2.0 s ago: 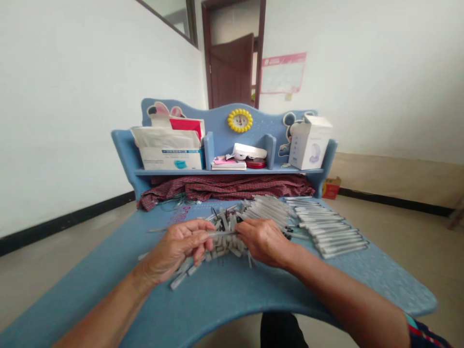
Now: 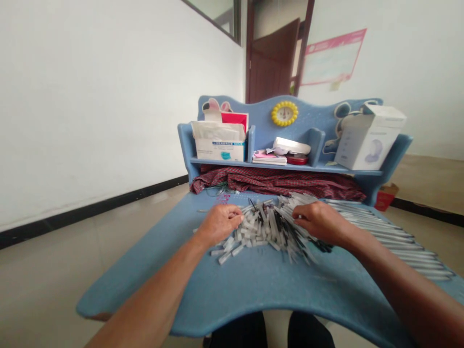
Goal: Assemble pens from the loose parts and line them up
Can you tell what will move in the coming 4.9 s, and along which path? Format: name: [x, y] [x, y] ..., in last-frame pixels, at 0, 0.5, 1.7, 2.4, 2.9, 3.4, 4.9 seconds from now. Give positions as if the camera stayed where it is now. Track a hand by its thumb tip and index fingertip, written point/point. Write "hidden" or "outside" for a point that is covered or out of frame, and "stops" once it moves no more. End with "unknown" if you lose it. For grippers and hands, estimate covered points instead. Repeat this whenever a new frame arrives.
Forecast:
translucent gray pen barrel: hidden hidden [270, 207] [254, 210] [237, 201] [235, 201] [254, 207]
left hand: [244, 218]/[243, 221] [248, 219]/[246, 223] [254, 221]/[254, 220] [249, 209]/[251, 207] [246, 207]/[246, 201] [246, 207]/[247, 202] [241, 201]/[255, 205]
right hand: [299, 220]/[299, 225] [307, 231]/[305, 233] [289, 226]/[291, 231] [304, 207]/[307, 217] [329, 237]/[324, 242] [326, 242]/[321, 248] [314, 230]/[310, 234]

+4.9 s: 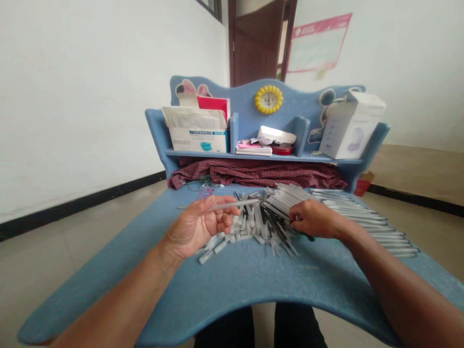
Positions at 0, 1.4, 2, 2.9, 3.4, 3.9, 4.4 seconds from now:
translucent gray pen barrel: [233, 204] [236, 211] [234, 212] [227, 221] [227, 231] [242, 218] [234, 216]
thin black ink refill: hidden [277, 201] [278, 200] [281, 203] [281, 215] hidden hidden
left hand: [218, 198]/[235, 201] [234, 219]/[235, 212] [232, 218]/[233, 213] [231, 220]/[234, 216] [237, 231]/[241, 227] [240, 226]/[243, 221] [237, 218]/[238, 216]
right hand: [298, 223]/[294, 226] [298, 201]/[304, 210] [301, 200]/[309, 210] [300, 204]/[309, 213] [293, 215]/[302, 221] [284, 229]/[291, 231] [299, 234]/[292, 239]

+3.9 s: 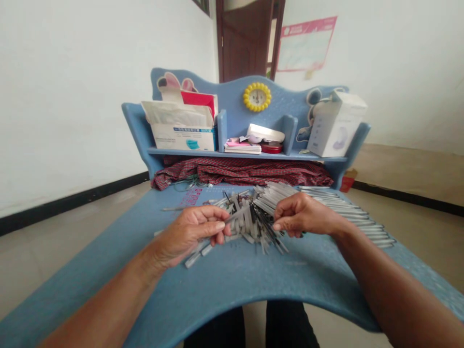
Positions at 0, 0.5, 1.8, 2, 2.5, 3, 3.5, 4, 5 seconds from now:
translucent gray pen barrel: [229, 219] [222, 218] [235, 236] stops
left hand: [228, 227]/[231, 222] [225, 220]/[226, 217] [236, 242]/[236, 242] [235, 244]/[236, 241] [237, 245]/[235, 242] [236, 245]/[235, 239] [237, 244]/[235, 240] [238, 246]/[235, 240] [241, 247]/[237, 237]
right hand: [272, 229]/[280, 231] [288, 233]/[281, 237] [256, 224]/[258, 223] [256, 227]/[258, 228] [259, 219]/[262, 230] [255, 221]/[261, 230] [255, 218]/[265, 232] [252, 224]/[264, 234] [249, 231]/[250, 228]

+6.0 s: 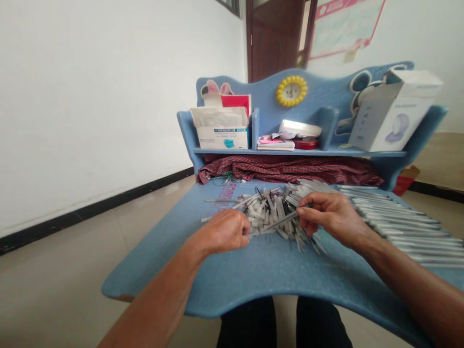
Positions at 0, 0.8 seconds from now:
translucent gray pen barrel: [277, 223] [279, 213]
left hand: [246, 240]/[245, 245] [260, 226]/[257, 225]
right hand: [294, 211]/[298, 215] [302, 201]/[305, 206]

